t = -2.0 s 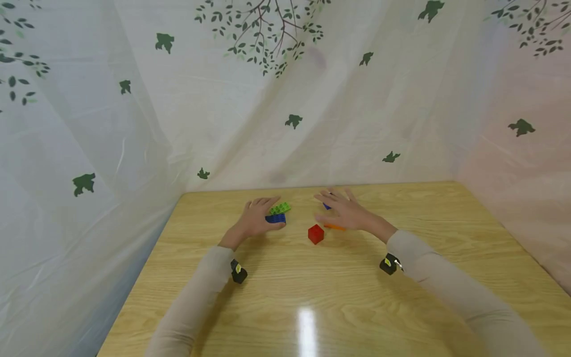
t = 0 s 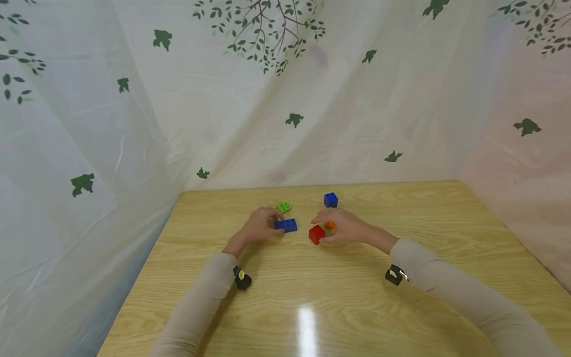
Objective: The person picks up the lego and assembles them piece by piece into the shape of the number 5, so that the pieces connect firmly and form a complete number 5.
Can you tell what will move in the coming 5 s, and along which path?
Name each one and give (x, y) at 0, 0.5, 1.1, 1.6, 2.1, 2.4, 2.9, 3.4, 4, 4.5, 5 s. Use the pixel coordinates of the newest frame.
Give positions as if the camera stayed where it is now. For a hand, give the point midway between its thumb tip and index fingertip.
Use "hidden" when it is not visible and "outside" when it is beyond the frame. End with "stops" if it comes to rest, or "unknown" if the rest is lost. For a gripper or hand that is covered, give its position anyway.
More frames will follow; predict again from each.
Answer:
long blue lego brick: (285, 226) (294, 228) stops
red square lego brick: (317, 234) (317, 234) (316, 233) (317, 234) (316, 234) (315, 234) (315, 232) (312, 219) (308, 209) (306, 211) (305, 214)
left hand: (285, 226) (293, 228) stops
right hand: (317, 232) (316, 233) (316, 234) (316, 234) (316, 234) (314, 235) (314, 234) (311, 220) (307, 210) stops

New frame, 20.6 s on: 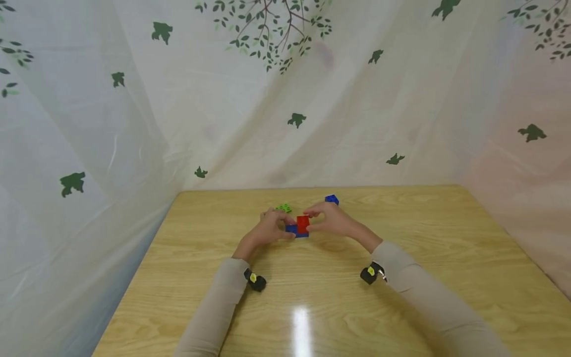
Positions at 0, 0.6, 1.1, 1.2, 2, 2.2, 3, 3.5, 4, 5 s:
right hand: (306, 221) (320, 217) (330, 221) (331, 222) (334, 227) (334, 229) (338, 229) stops

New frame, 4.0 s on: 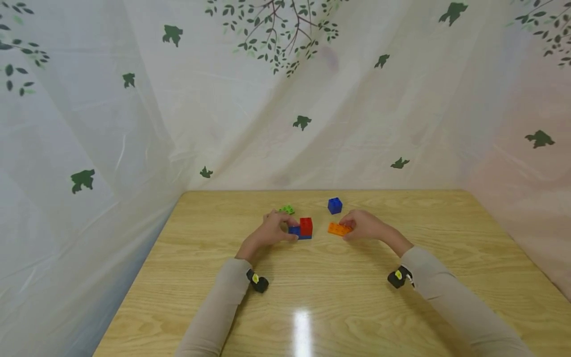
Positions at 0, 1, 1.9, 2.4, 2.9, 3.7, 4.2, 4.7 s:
long orange lego brick: (340, 230) (339, 230) (332, 218) (325, 214) (321, 210) (314, 205) (309, 205) (306, 205)
right hand: (342, 232) (344, 232) (336, 222) (330, 217) (324, 213) (317, 208) (314, 208) (311, 208)

